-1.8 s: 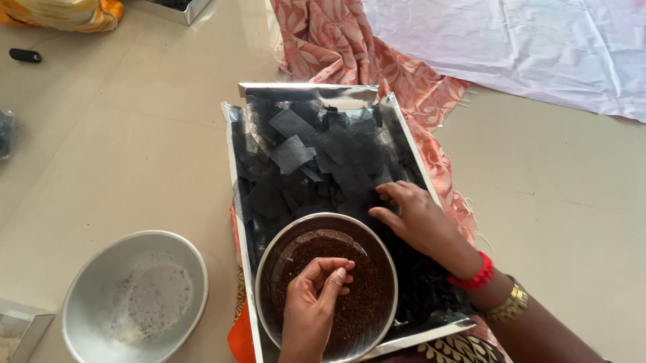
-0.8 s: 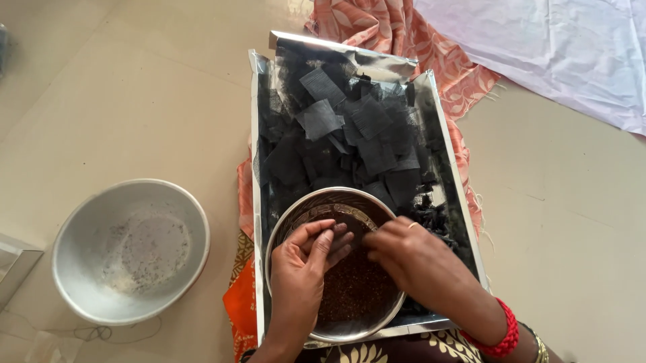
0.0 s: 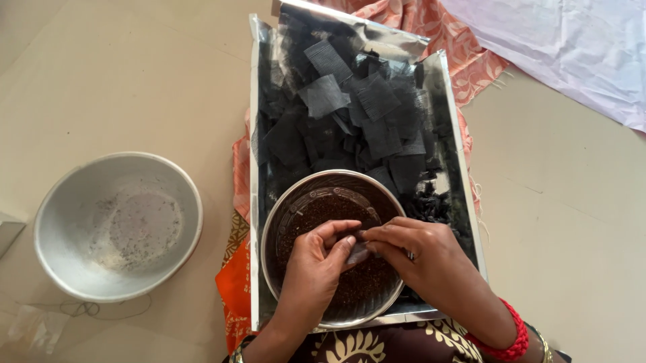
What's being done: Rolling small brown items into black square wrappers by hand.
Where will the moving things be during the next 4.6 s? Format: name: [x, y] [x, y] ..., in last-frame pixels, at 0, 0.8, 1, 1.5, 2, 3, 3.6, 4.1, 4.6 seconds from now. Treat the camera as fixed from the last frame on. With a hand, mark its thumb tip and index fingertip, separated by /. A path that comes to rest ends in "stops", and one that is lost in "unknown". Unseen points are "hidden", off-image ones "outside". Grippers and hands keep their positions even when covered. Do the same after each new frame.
black square wrapper: [357, 250] [357, 251] [360, 250] [361, 246] [359, 252] [363, 233] [372, 243] stops
left hand: [353, 237]/[365, 225] [354, 240]/[365, 229] [353, 240]/[364, 229] [349, 237]/[361, 226] [353, 241]/[366, 230] [364, 243]/[363, 218] [365, 252]/[370, 240] [363, 244]/[362, 231] [369, 248]/[372, 242]
right hand: [377, 248]/[369, 235] [384, 249]/[368, 234] [384, 248]/[368, 235] [391, 271]/[373, 258] [381, 262]/[376, 244] [385, 251]/[382, 241] [379, 250]/[379, 235] [384, 251]/[380, 241] [381, 253]/[375, 241]

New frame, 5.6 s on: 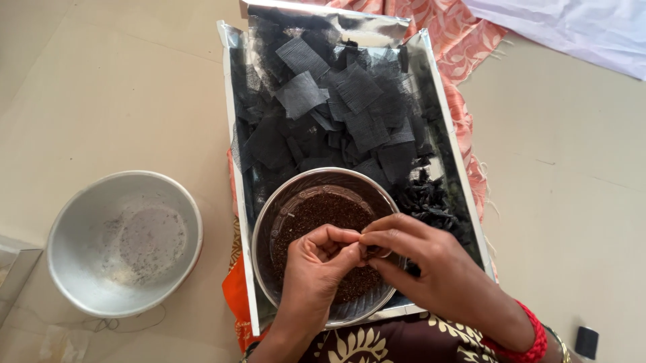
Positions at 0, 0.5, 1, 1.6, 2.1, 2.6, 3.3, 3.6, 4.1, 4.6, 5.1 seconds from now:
black square wrapper: [363, 248] [378, 251] [364, 251] [385, 258] [363, 261] [382, 258] [402, 181] hidden hidden hidden hidden
left hand: [360, 245]/[362, 239] [372, 256]/[377, 248] [361, 249]/[359, 244] [378, 269]/[375, 265] [366, 258]/[357, 253] [378, 263]/[370, 262] [351, 236]/[355, 233] [350, 235]/[357, 232] [352, 237]/[361, 234] [351, 238]/[359, 236] [348, 234]/[357, 228]
right hand: [374, 267]/[364, 242] [386, 256]/[384, 249] [372, 270]/[361, 236] [395, 255]/[400, 277] [374, 281]/[365, 240] [386, 259]/[391, 264] [407, 197]/[409, 184] [348, 146]/[365, 127] [348, 150]/[361, 121] [348, 151]/[363, 126] [381, 155]/[384, 148]

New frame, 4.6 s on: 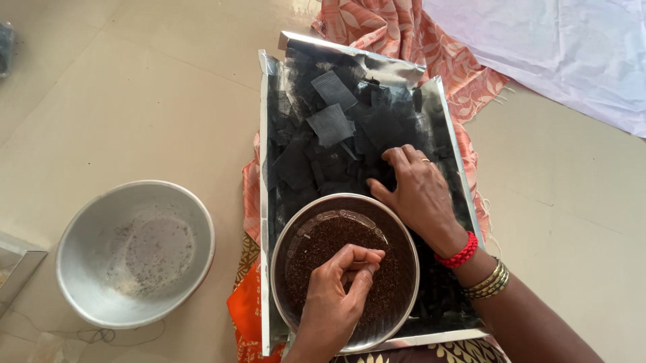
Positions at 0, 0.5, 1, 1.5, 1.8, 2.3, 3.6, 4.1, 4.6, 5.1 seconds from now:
black square wrapper: hidden [405, 167] [374, 234] [353, 246] [344, 246] [363, 264] [363, 253] [379, 282] stops
black square wrapper: hidden hidden [386, 218] [364, 221] [378, 230] hidden [367, 232] stops
left hand: [373, 267]/[381, 265] [371, 262]/[379, 257] [364, 248]/[363, 231] [344, 241]/[352, 230] [331, 236]/[339, 228] [349, 241]/[359, 234] [349, 242]/[359, 235] [373, 261]/[385, 256] stops
right hand: [373, 180]/[388, 158] [408, 188]/[411, 181] [380, 283]/[368, 260] [383, 254]/[378, 222] [395, 241]/[384, 219] [385, 250]/[376, 224] [386, 297]/[375, 289] [392, 275]/[384, 263] [398, 270]/[389, 256] [400, 275]/[388, 262]

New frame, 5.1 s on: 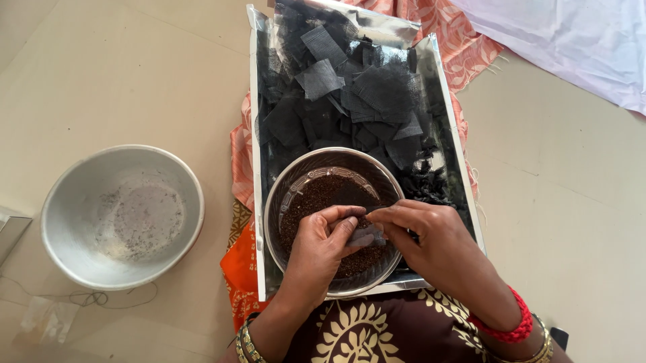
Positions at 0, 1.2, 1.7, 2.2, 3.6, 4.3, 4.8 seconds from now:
black square wrapper: [366, 233] [361, 216] [369, 202] [378, 208] [376, 224] [363, 224] [382, 220]
left hand: [354, 216]/[369, 215] [352, 204]/[366, 200] [362, 203]/[368, 190] [370, 216]/[373, 206] [369, 220]/[374, 210] [355, 218]/[362, 212] [378, 233]/[382, 215]
right hand: [384, 227]/[372, 216] [374, 219]/[370, 210] [385, 214]/[382, 205] [387, 215]/[387, 205] [386, 223]/[383, 216] [378, 233]/[375, 211] [394, 219]/[384, 217]

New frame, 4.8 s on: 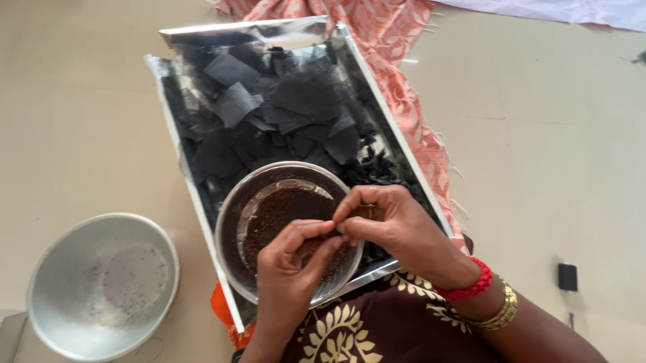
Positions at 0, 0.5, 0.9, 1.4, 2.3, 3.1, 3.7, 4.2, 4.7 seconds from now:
black square wrapper: [336, 230] [324, 246] [347, 245] [321, 247] [331, 254] [353, 257] hidden hidden hidden
black square wrapper: [342, 145] [342, 145] [342, 145] [342, 145] [342, 145] [342, 145] [342, 145] [353, 154] [313, 218]
left hand: [337, 242]/[336, 224] [318, 246]/[325, 240] [340, 257]/[341, 246] [322, 247]/[328, 242] [328, 252]/[333, 250] [349, 265]/[348, 261] [353, 265]/[356, 258] [344, 257]/[350, 251] [287, 220]/[295, 215]
right hand: [345, 226]/[337, 226] [339, 261]/[314, 239] [350, 244]/[349, 240] [340, 258]/[313, 227] [335, 265]/[321, 232] [360, 255]/[374, 267] [346, 171]/[341, 141] [375, 157]/[366, 150] [324, 229]/[319, 216]

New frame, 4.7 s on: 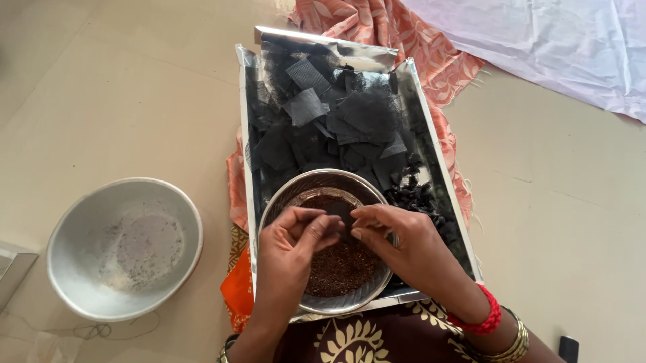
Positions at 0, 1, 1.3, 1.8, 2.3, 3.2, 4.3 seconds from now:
black square wrapper: [341, 224] [355, 247] [351, 246] [349, 245] [357, 244] [356, 238] [370, 229]
left hand: [324, 219]/[329, 216] [349, 238]/[363, 234] [345, 237]/[362, 232] [342, 235]/[357, 229] [342, 235]/[358, 228] [337, 237]/[353, 235] [345, 241]/[336, 219]
right hand: [356, 236]/[352, 223] [366, 239]/[358, 229] [369, 242]/[356, 231] [371, 248]/[364, 239] [368, 256]/[360, 231] [364, 241]/[356, 229] [373, 244]/[361, 221]

